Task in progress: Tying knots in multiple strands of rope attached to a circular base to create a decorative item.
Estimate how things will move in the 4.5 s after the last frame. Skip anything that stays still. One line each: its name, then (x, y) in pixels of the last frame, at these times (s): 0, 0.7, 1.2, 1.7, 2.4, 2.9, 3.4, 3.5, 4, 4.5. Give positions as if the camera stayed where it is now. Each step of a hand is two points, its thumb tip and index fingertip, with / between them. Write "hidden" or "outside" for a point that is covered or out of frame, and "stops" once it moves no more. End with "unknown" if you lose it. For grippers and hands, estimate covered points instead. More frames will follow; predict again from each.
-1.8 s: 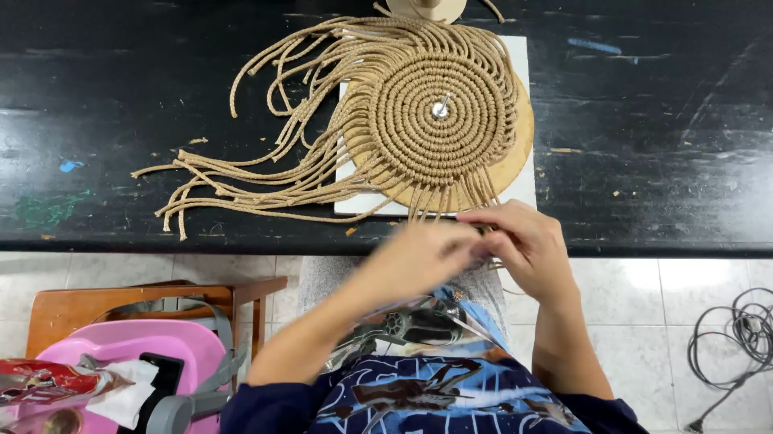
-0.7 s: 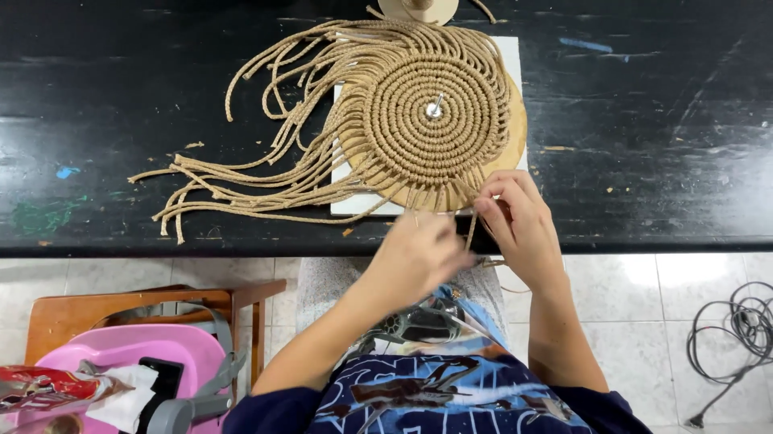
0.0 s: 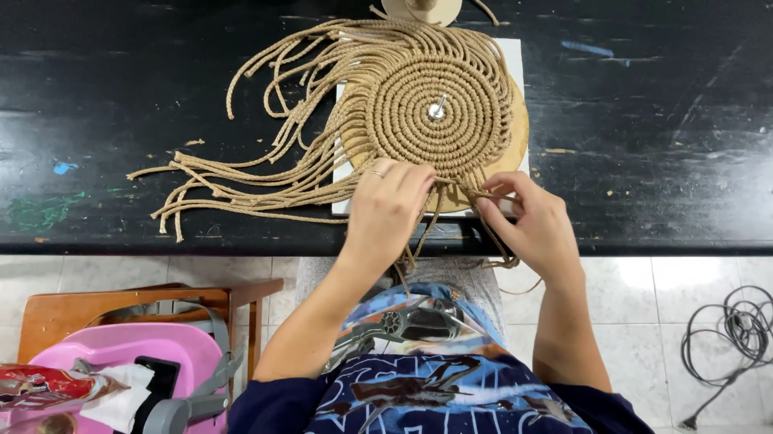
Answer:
left hand: (434, 180)/(433, 174) (435, 223)/(430, 229) (474, 164)/(480, 152) (467, 179)/(464, 167) (474, 264)/(450, 255) (435, 187)/(431, 185) (455, 228)/(448, 234) (447, 226)/(439, 230) (465, 221)/(437, 197) (475, 249)/(462, 207)
right hand: (478, 203)/(487, 186) (461, 176)/(466, 171) (478, 186)/(476, 170) (475, 186)/(475, 182) (472, 187)/(478, 192) (468, 186)/(472, 179) (464, 173)/(469, 170) (466, 173)/(472, 171) (459, 195)/(463, 163) (478, 225)/(491, 225)

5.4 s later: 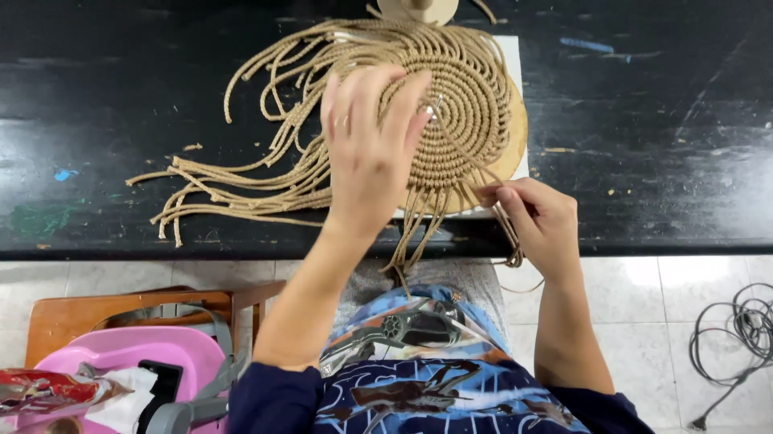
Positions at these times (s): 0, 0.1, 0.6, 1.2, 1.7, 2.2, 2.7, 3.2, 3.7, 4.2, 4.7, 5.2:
left hand: (425, 102)/(423, 77) (467, 156)/(463, 150) (471, 180)/(470, 170) (463, 355)/(436, 336) (439, 184)/(439, 172) (452, 187)/(447, 185) (432, 248)/(425, 246) (474, 189)/(482, 168) (476, 192)/(467, 187) (487, 243)/(463, 217) (449, 189)/(446, 185) (456, 225)/(449, 225)
right hand: (502, 187)/(483, 192) (499, 176)/(485, 180) (476, 204)/(482, 196) (492, 196)/(488, 202) (495, 192)/(504, 178) (472, 176)/(468, 167) (463, 177)/(469, 174) (477, 185)/(500, 164) (482, 185)/(481, 189) (478, 182)/(483, 188) (476, 178)/(477, 170) (467, 167)/(477, 167)

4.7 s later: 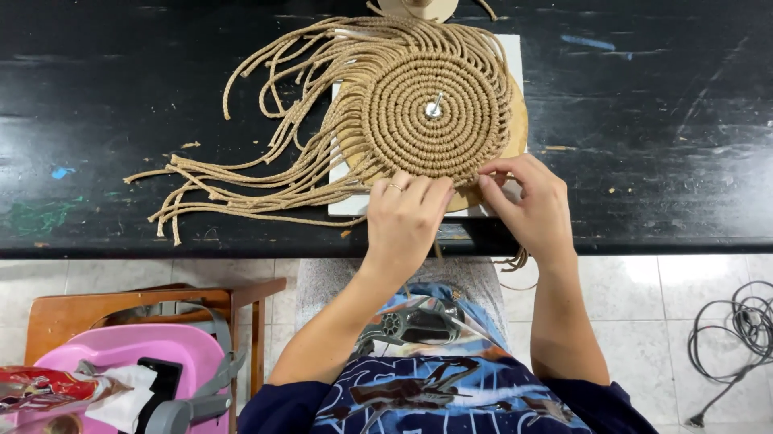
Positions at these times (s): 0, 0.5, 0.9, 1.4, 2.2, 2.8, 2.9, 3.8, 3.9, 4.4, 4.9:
left hand: (450, 188)/(446, 184) (456, 225)/(449, 224) (457, 179)/(449, 170) (457, 174)/(449, 177) (456, 203)/(460, 199) (472, 238)/(463, 191) (473, 238)/(470, 203) (479, 171)/(472, 175) (476, 180)/(471, 171) (493, 277)/(472, 272) (448, 174)/(447, 170)
right hand: (477, 177)/(478, 169) (467, 166)/(477, 166) (472, 182)/(478, 177) (465, 185)/(472, 181) (469, 174)/(467, 168) (482, 205)/(494, 203) (479, 206)/(486, 202) (487, 183)/(491, 183) (482, 196)/(486, 188) (492, 189)/(495, 192) (497, 195)/(506, 171)

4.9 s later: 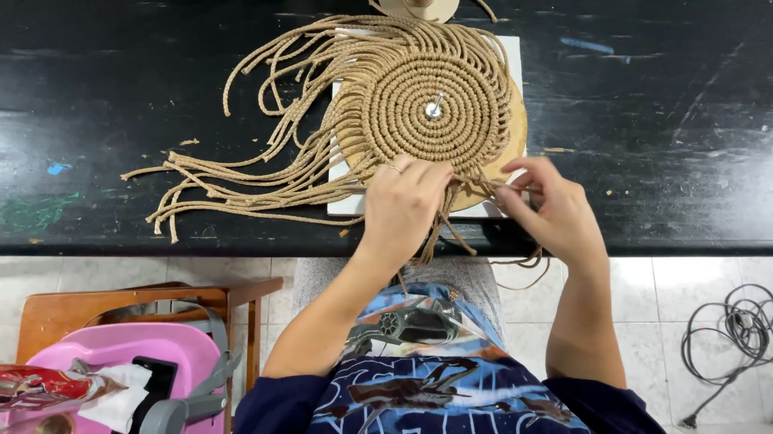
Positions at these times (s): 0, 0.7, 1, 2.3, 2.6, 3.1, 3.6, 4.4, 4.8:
left hand: (449, 174)/(448, 169) (462, 229)/(449, 227) (465, 178)/(465, 167) (472, 207)/(464, 204) (494, 237)/(456, 230) (458, 181)/(455, 182) (466, 210)/(461, 215) (485, 218)/(466, 183) (513, 230)/(526, 246)
right hand: (497, 195)/(506, 170) (473, 172)/(478, 168) (471, 177)/(479, 170) (484, 181)/(481, 185) (481, 181)/(481, 185) (481, 178)/(484, 169) (475, 165)/(481, 161) (494, 202)/(502, 197) (508, 175)/(500, 175)

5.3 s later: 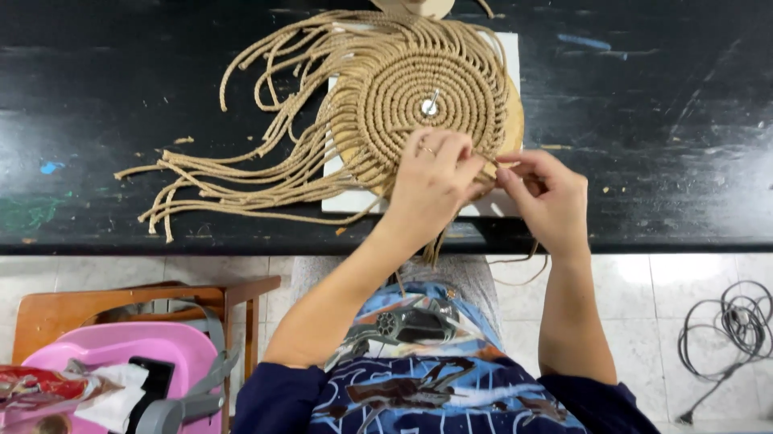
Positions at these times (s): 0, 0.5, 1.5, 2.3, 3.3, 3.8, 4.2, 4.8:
left hand: (486, 185)/(476, 164) (492, 202)/(474, 186) (458, 178)/(461, 178) (456, 224)/(447, 219) (471, 185)/(468, 173) (484, 220)/(471, 224) (475, 190)/(471, 177) (467, 194)/(454, 200)
right hand: (496, 171)/(498, 161) (497, 181)/(498, 182) (487, 182)/(489, 170) (471, 173)/(479, 166) (485, 180)/(487, 177) (483, 177)/(485, 183) (486, 172)/(480, 171) (474, 170)/(477, 163)

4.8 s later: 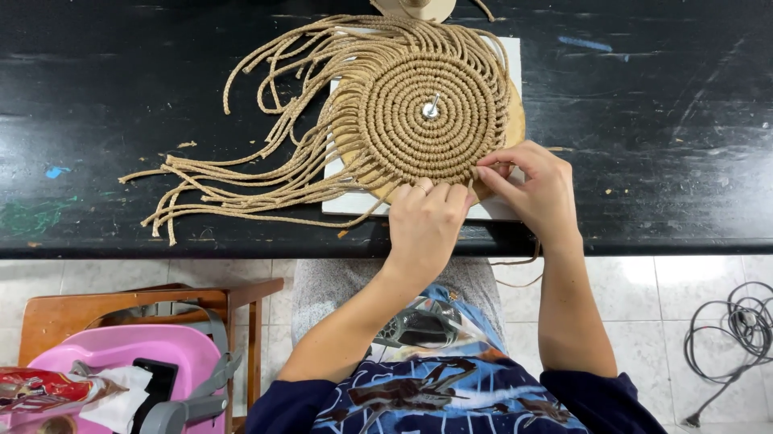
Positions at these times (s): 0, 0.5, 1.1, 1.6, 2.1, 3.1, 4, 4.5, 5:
left hand: (469, 194)/(456, 200) (484, 193)/(460, 171) (367, 239)/(356, 233) (384, 259)/(386, 235) (395, 261)/(379, 216) (413, 218)/(380, 163) (301, 195)/(311, 162) (350, 218)/(353, 190) (353, 211)/(322, 173)
right hand: (476, 170)/(479, 163) (480, 163)/(488, 153) (558, 222)/(563, 204) (488, 168)/(455, 101) (472, 180)/(416, 101) (421, 210)/(441, 142) (424, 201)/(437, 200) (429, 195)/(440, 194) (449, 190)/(460, 191)

